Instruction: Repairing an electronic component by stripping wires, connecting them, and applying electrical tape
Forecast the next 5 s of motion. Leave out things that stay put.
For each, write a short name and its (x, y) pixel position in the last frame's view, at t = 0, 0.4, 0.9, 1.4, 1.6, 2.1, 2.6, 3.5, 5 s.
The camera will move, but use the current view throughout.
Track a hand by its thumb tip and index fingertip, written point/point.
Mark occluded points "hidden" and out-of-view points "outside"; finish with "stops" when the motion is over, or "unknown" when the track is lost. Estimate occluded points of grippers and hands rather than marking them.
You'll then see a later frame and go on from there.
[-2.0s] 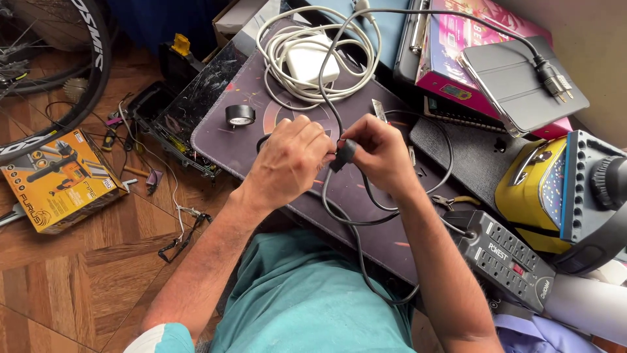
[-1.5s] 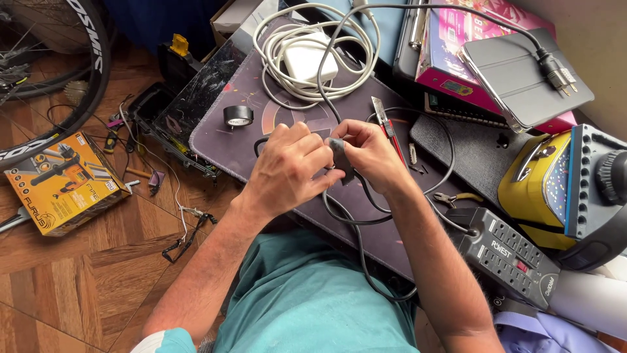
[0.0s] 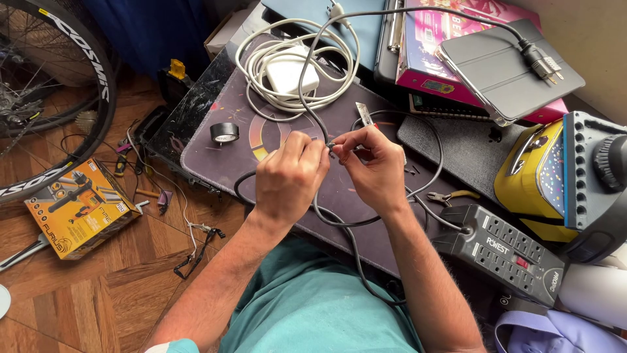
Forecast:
black power cable: (329, 146) (326, 149) (330, 148) (328, 147) (329, 147) (335, 140) (336, 141) (332, 150) (344, 143)
strip of black electrical tape: (332, 152) (328, 152) (332, 151) (324, 156) (325, 158) (328, 152) (332, 160) (333, 153) (344, 174)
left hand: (322, 146)/(318, 151) (319, 147)/(315, 151) (325, 151)/(319, 148) (323, 146)/(320, 150) (326, 146)/(330, 151) (326, 143)/(329, 146) (328, 143)/(329, 145) (326, 151)/(323, 152) (337, 137)/(332, 137)
right hand: (333, 146)/(344, 152) (333, 149)/(327, 140) (335, 151)/(334, 150) (329, 151)/(330, 147) (332, 154)/(337, 142) (336, 157)/(338, 152) (334, 150)/(337, 146) (337, 161)/(340, 149) (352, 155)/(351, 156)

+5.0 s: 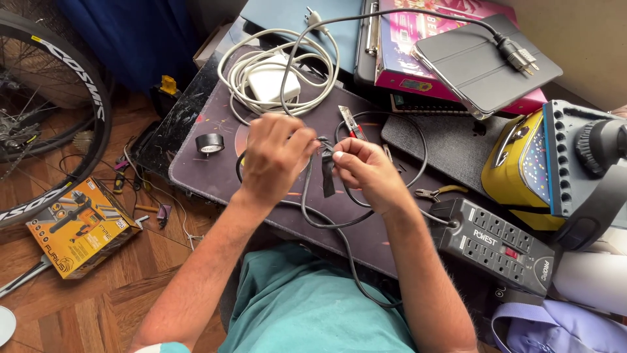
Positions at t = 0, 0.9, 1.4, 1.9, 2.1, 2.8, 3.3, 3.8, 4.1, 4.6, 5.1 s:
black power cable: (324, 144) (313, 160) (312, 162) (313, 163) (313, 165) (315, 156) (315, 163) (320, 160) (328, 159) (326, 156) (317, 161)
strip of black electrical tape: (327, 175) (315, 182) (312, 178) (314, 174) (312, 182) (317, 175) (318, 183) (323, 177) (326, 178) (321, 175) (322, 176)
left hand: (317, 139)/(311, 139) (311, 170)/(312, 171) (297, 166)/(301, 171) (310, 170)/(308, 168) (309, 170)/(309, 168) (311, 157)/(312, 160) (307, 163)/(315, 173) (308, 162)/(318, 143) (327, 162)/(322, 163) (326, 146)/(322, 153) (309, 160)/(315, 146)
right hand: (334, 155)/(333, 157) (318, 166)/(314, 168) (317, 167)/(314, 169) (316, 170)/(313, 171) (316, 172)/(313, 173) (319, 166)/(318, 165) (321, 170)/(319, 173) (329, 167)/(325, 170) (330, 166)/(330, 172) (330, 162)/(329, 170) (325, 164)/(320, 153)

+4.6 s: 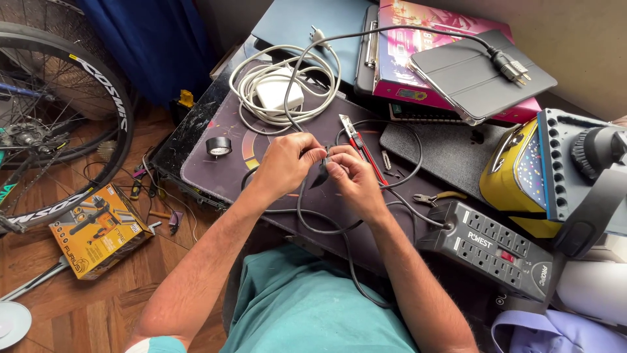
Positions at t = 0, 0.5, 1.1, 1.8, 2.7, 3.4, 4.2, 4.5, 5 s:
black power cable: (325, 159) (316, 162) (316, 160) (307, 171) (307, 163) (317, 160) (322, 170) (317, 165) (312, 163)
strip of black electrical tape: (320, 176) (320, 175) (316, 167) (304, 154) hidden hidden (324, 174) (319, 166) (317, 166)
left hand: (325, 149)/(322, 156) (308, 162)/(314, 148) (308, 161)/(307, 160) (294, 142)/(293, 145) (308, 164)/(304, 166) (310, 166)/(303, 171) (312, 174)/(314, 172) (306, 170)/(312, 164) (311, 172)/(316, 165)
right hand: (329, 163)/(327, 172) (323, 165)/(318, 153) (320, 159)/(315, 155) (313, 180)/(319, 168) (309, 172)/(309, 172) (320, 163)/(318, 162) (328, 168)/(322, 170) (323, 172)/(315, 162) (318, 166)/(306, 166)

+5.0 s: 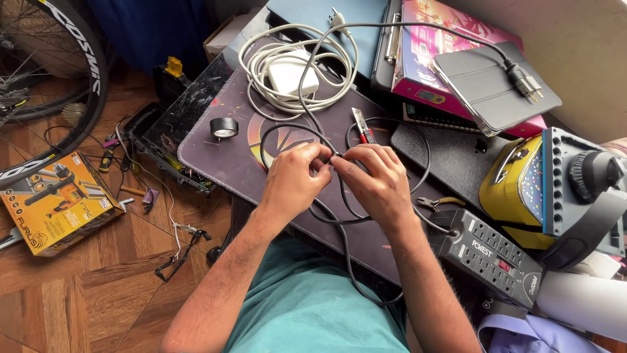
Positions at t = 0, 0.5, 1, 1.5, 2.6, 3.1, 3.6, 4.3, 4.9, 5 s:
black power cable: (333, 158) (333, 159) (338, 159) (339, 157) (346, 161) (339, 163) (341, 164) (342, 158) stops
strip of black electrical tape: (336, 161) (336, 162) (340, 162) (355, 152) (351, 159) (365, 153) (361, 139) (358, 133) (343, 152) (342, 154)
left hand: (330, 167)/(335, 160) (330, 169)/(335, 159) (334, 169)/(335, 160) (333, 169)/(335, 157) (346, 159)/(340, 159) (332, 158)/(337, 150) (335, 157)/(330, 155) (330, 158)/(327, 154) (332, 154)/(346, 133) (331, 155)/(349, 135)
right hand: (341, 162)/(330, 162) (343, 162)/(337, 152) (347, 162)/(341, 145) (366, 145)/(376, 136) (355, 157)/(359, 157) (351, 150)/(349, 145) (352, 153)/(373, 146) (350, 150)/(350, 143) (346, 158)/(349, 157) (344, 161)/(347, 156)

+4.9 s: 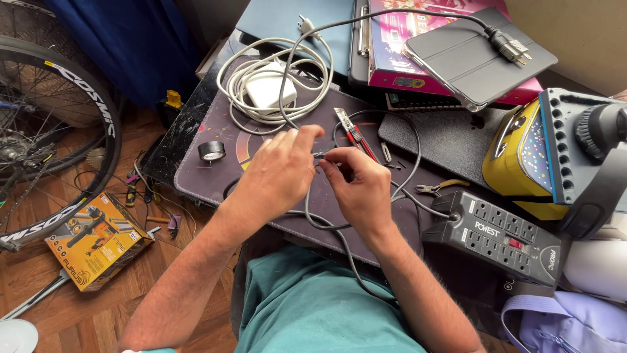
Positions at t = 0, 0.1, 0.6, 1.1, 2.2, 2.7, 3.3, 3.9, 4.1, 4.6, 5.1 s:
black power cable: (317, 160) (317, 161) (313, 169) (317, 173) (333, 165) (326, 164) (322, 177) (337, 185) (338, 184) (319, 179) (317, 179)
strip of black electrical tape: (319, 155) (319, 157) (310, 149) (318, 175) (330, 178) (323, 177) (319, 189) (338, 186) (340, 183) (318, 180) (318, 179)
left hand: (308, 159)/(319, 135) (307, 160)/(321, 137) (309, 157)/(319, 146) (322, 161)/(323, 163) (333, 163)/(326, 164) (321, 165)/(327, 174) (319, 172)/(325, 180) (338, 179)/(334, 193) (336, 180)/(331, 194) (324, 169)/(321, 182) (318, 173)/(316, 184)
right hand: (323, 160)/(326, 158) (322, 163)/(324, 158) (317, 172)/(328, 172) (326, 175)/(330, 174) (335, 176)/(341, 160) (336, 168)/(336, 163) (334, 175)/(330, 170) (355, 186)/(350, 179) (353, 183)/(352, 180) (329, 191)/(334, 182) (315, 196)/(316, 192)

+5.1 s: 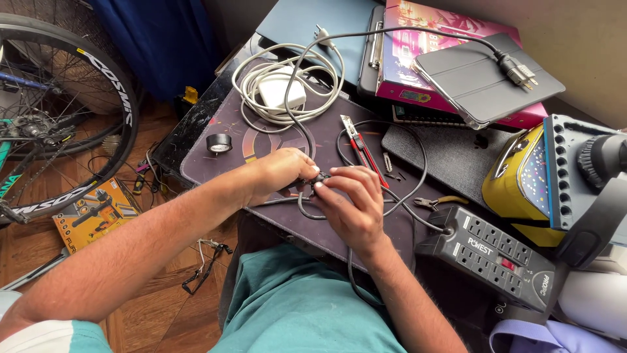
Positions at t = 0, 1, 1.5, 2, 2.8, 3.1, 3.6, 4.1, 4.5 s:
black power cable: (317, 178) (326, 165) (318, 171) (310, 170) (318, 169) (325, 168) (315, 168) stops
strip of black electrical tape: (318, 178) (328, 165) (319, 171) (311, 170) (318, 169) (326, 168) (316, 168) stops
left hand: (320, 175)/(316, 185) (323, 166)/(328, 173) (316, 182)/(316, 180) (303, 184)/(303, 185) (311, 179)/(313, 175) (322, 179)/(322, 173) (320, 157)/(317, 174) (314, 156)/(313, 170) (316, 173)/(317, 180)
right hand: (313, 193)/(315, 189) (325, 176)/(330, 165) (322, 178)/(324, 175) (319, 175)/(321, 171) (339, 177)/(336, 178) (335, 174)/(336, 169) (314, 177)/(321, 169) (315, 176)/(321, 173) (317, 177)/(318, 168)

